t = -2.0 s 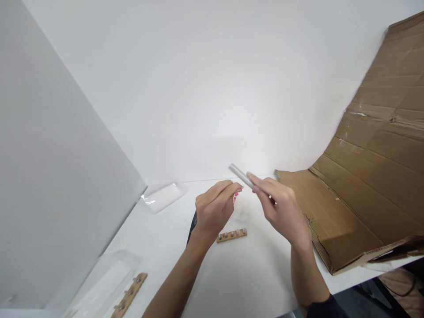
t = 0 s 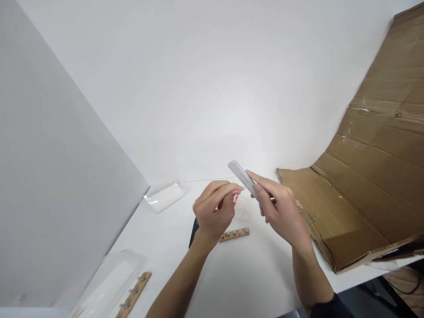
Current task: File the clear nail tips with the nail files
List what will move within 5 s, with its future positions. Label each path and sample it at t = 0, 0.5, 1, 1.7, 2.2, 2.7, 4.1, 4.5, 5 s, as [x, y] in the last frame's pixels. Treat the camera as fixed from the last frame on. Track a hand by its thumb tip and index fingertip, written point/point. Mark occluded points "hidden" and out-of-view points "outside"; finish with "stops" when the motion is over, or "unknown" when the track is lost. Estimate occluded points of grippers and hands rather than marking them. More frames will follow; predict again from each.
light grey nail file: [247, 181] [245, 185] [243, 188] [252, 183] [245, 184] [238, 187] [260, 195] [263, 222] [257, 241]
clear nail tip: [242, 188] [241, 187] [242, 188] [243, 187] [244, 187] [241, 187] [236, 201] [234, 218] [232, 225]
left hand: [231, 184]/[239, 191] [230, 185]/[238, 191] [229, 185]/[239, 190] [229, 185]/[239, 191] [231, 186]/[240, 192] [230, 185]/[240, 191] [238, 201]/[236, 207] [234, 217]/[233, 222] [234, 226]/[232, 233]
right hand: [254, 188]/[241, 175] [253, 188]/[237, 179] [251, 188]/[234, 185] [258, 182]/[244, 181] [258, 181]/[246, 183] [256, 180]/[246, 184] [268, 197]/[266, 191] [268, 218]/[267, 212] [236, 233]/[229, 221]

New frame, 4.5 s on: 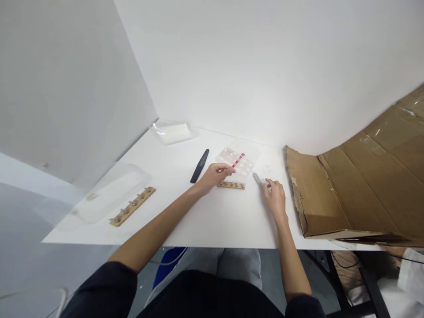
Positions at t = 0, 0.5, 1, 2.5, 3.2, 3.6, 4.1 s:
clear nail tip: [235, 171] [232, 177] [237, 180] [236, 178] [235, 180] hidden hidden
left hand: [237, 170]/[232, 175] [235, 177]/[230, 183] [238, 180]/[235, 184] [235, 174]/[233, 181] [237, 177]/[232, 186] [228, 170]/[228, 175] [230, 183]/[228, 182]
right hand: [264, 183]/[263, 179] [234, 184]/[231, 173] [239, 180]/[239, 173] [238, 181]/[236, 179] [234, 184]/[234, 178] [233, 184]/[232, 179] [232, 186]/[230, 180]

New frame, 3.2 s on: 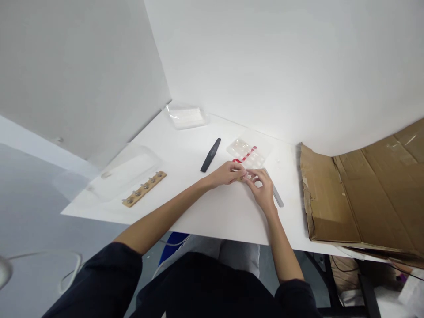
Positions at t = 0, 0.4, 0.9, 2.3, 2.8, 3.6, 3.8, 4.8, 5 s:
left hand: [249, 171]/[243, 180] [241, 163]/[240, 167] [240, 176]/[238, 174] stops

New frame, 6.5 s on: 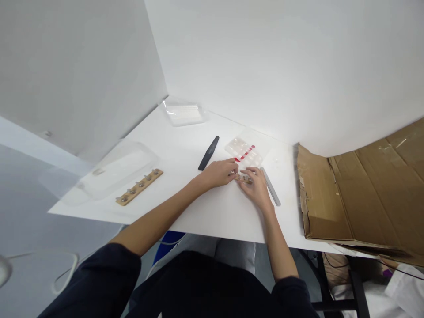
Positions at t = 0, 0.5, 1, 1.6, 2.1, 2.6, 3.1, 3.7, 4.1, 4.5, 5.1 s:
left hand: [235, 174]/[234, 176] [236, 174]/[234, 176] [236, 174]/[235, 176] [236, 174]/[235, 176] [236, 174]/[235, 176] [240, 170]/[232, 172] [232, 156]/[227, 174] [256, 181]/[263, 163] [263, 213]/[264, 178] [261, 205]/[267, 177] [247, 232]/[242, 235]
right hand: [239, 181]/[240, 172] [242, 179]/[240, 173] [241, 179]/[241, 173] [241, 179]/[241, 174] [241, 179]/[240, 174] [239, 180]/[241, 170] [250, 172]/[249, 167] [265, 173]/[265, 155] [268, 204]/[273, 176] [255, 210]/[255, 181] [238, 250]/[224, 224]

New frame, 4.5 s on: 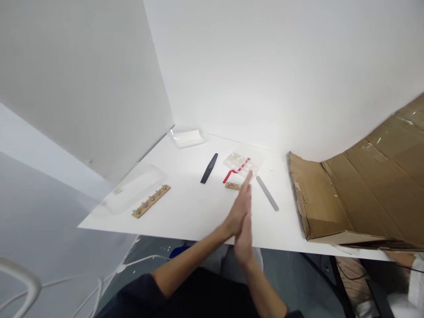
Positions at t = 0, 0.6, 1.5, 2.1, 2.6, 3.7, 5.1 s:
left hand: [254, 204]/[258, 181] [247, 236]/[243, 239] [250, 226]/[239, 225] [234, 204]/[262, 208] [230, 215]/[236, 195] [244, 216]/[242, 194] [254, 163]/[253, 159]
right hand: [249, 209]/[249, 186] [236, 246]/[224, 227] [248, 237]/[231, 226] [252, 202]/[249, 211] [281, 197]/[272, 216] [242, 213]/[234, 218] [273, 171]/[274, 168]

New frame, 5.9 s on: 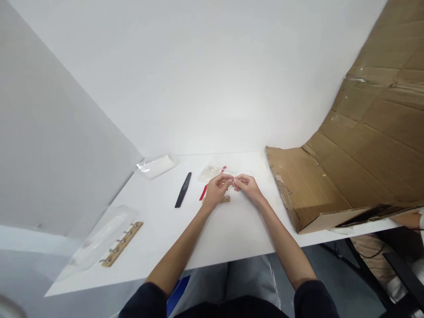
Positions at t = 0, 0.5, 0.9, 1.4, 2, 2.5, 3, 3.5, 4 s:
black nail file: [184, 190] [184, 190] [184, 190] [184, 190] [186, 184] [189, 183] [195, 183] [198, 183] [200, 183]
clear nail tip: [234, 179] [235, 182] [235, 183] [234, 184] [248, 177] [248, 182] stops
left hand: [233, 180]/[233, 180] [233, 183]/[232, 186] [233, 184]/[233, 187] [233, 187]/[232, 188] [192, 186]/[188, 186] [190, 186]/[189, 184] [198, 184]/[197, 180] [201, 186]/[201, 180] [203, 187]/[202, 181]
right hand: [232, 181]/[231, 178] [235, 182]/[233, 181] [235, 182]/[233, 180] [234, 183]/[233, 182] [245, 179]/[247, 175] [245, 183]/[247, 178] unknown

